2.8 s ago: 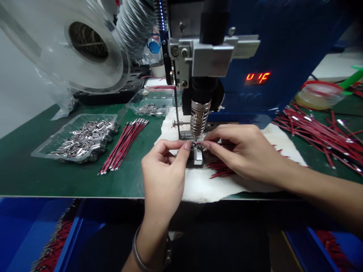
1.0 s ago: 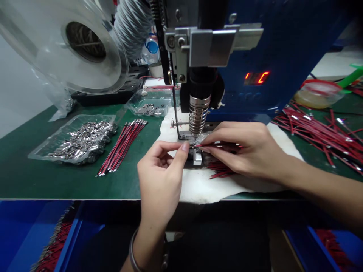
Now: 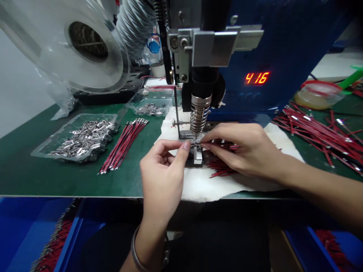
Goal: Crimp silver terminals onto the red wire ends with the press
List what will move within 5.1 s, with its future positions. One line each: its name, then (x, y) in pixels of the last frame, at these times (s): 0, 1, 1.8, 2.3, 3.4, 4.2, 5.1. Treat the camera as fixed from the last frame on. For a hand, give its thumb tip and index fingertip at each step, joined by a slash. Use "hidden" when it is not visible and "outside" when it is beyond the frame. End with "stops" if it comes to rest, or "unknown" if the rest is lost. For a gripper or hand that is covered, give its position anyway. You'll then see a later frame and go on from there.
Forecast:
red and black wire: (219, 144) (218, 144) (205, 147) (218, 145) stops

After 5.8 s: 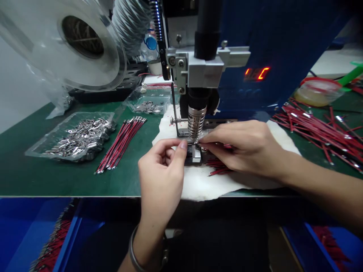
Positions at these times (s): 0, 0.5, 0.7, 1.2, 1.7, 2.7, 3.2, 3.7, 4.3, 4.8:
red and black wire: (218, 145) (218, 145) (218, 145) (219, 145) (221, 146) (231, 154) (235, 151) (235, 154) (225, 152) (226, 147)
silver terminal: (191, 144) (190, 144) (190, 144) (190, 144) (192, 144) (199, 157) (205, 154) (203, 159) (198, 157) (197, 149)
left hand: (188, 143)/(185, 147) (188, 143)/(185, 147) (188, 143)/(184, 147) (187, 144)/(184, 149) (183, 140)/(179, 144) (176, 138)/(173, 162) (176, 138)/(174, 161) (177, 138)/(174, 161) (181, 139)/(177, 160) (182, 143)/(177, 147)
right hand: (209, 146)/(204, 148) (210, 145)/(204, 149) (210, 145)/(204, 149) (210, 146)/(203, 149) (211, 147)/(204, 149) (222, 156)/(216, 157) (227, 153)/(222, 156) (222, 158)/(221, 160) (217, 155)/(214, 156) (217, 151)/(214, 152)

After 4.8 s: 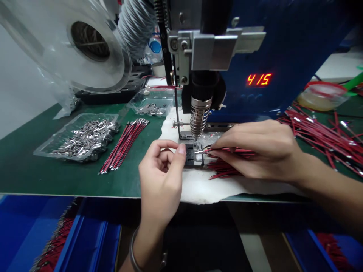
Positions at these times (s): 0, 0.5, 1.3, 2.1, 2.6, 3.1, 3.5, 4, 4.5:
red and black wire: (228, 151) (229, 151) (230, 153) (318, 124) hidden hidden hidden hidden hidden
left hand: (184, 146)/(179, 150) (180, 144)/(174, 146) (179, 143)/(179, 154) (179, 145)/(178, 157) (173, 160)/(166, 179) (172, 169)/(162, 188) (171, 171)/(160, 192) (171, 171)/(161, 191) (169, 170)/(160, 189)
right hand: (219, 154)/(216, 156) (219, 155)/(216, 155) (220, 155)/(216, 156) (326, 130)/(322, 120) (281, 172)/(286, 153) (268, 171)/(272, 148) stops

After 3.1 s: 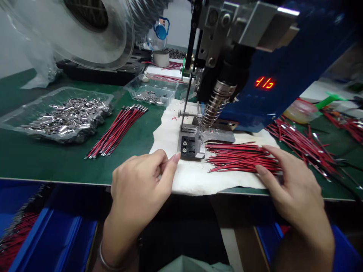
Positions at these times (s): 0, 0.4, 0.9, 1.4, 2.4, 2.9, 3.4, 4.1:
left hand: (174, 159)/(161, 178) (172, 161)/(159, 182) (173, 161)/(159, 180) (171, 159)/(159, 179) (171, 161)/(158, 181) (174, 162)/(159, 182) (175, 163)/(159, 182) (93, 144)/(86, 136)
right hand: (261, 168)/(264, 148) (260, 168)/(263, 150) (260, 168)/(263, 150) (260, 167)/(263, 150) (246, 167)/(241, 153) (244, 166)/(240, 154) (243, 168)/(240, 155) (240, 169)/(235, 163)

